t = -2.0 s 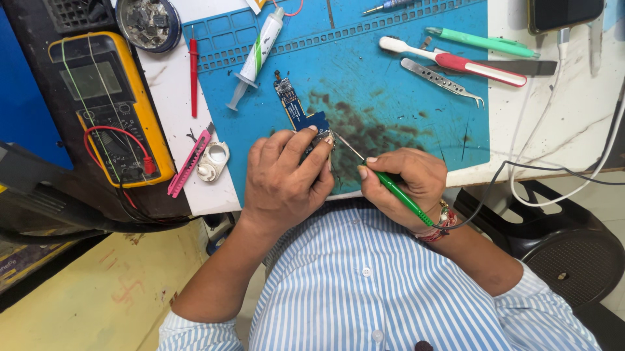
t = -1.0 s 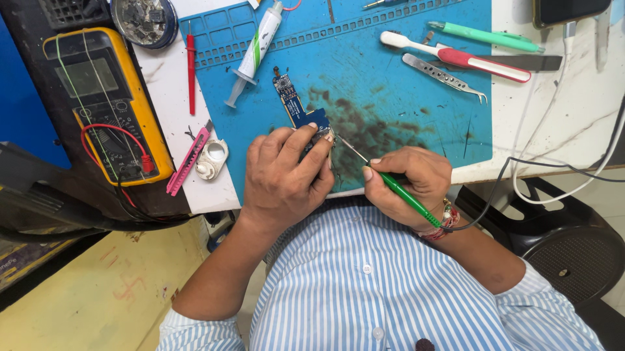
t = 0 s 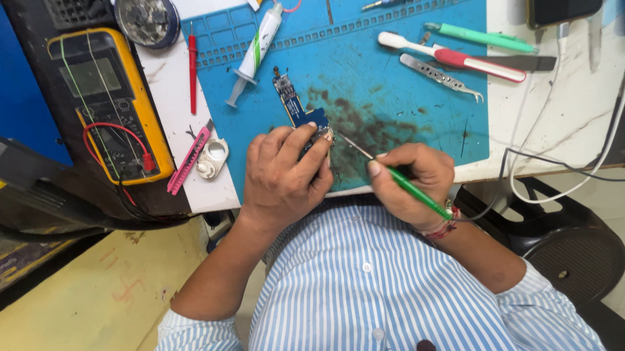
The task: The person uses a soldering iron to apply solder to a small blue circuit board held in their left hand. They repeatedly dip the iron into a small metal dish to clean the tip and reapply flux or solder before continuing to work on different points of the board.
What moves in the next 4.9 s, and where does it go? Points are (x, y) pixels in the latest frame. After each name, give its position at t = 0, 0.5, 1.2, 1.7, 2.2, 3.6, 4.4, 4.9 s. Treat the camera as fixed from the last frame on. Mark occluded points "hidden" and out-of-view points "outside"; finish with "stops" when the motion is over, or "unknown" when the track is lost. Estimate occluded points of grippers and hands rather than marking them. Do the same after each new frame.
green soldering iron: (397, 176) (397, 171) (386, 180) (386, 179) stops

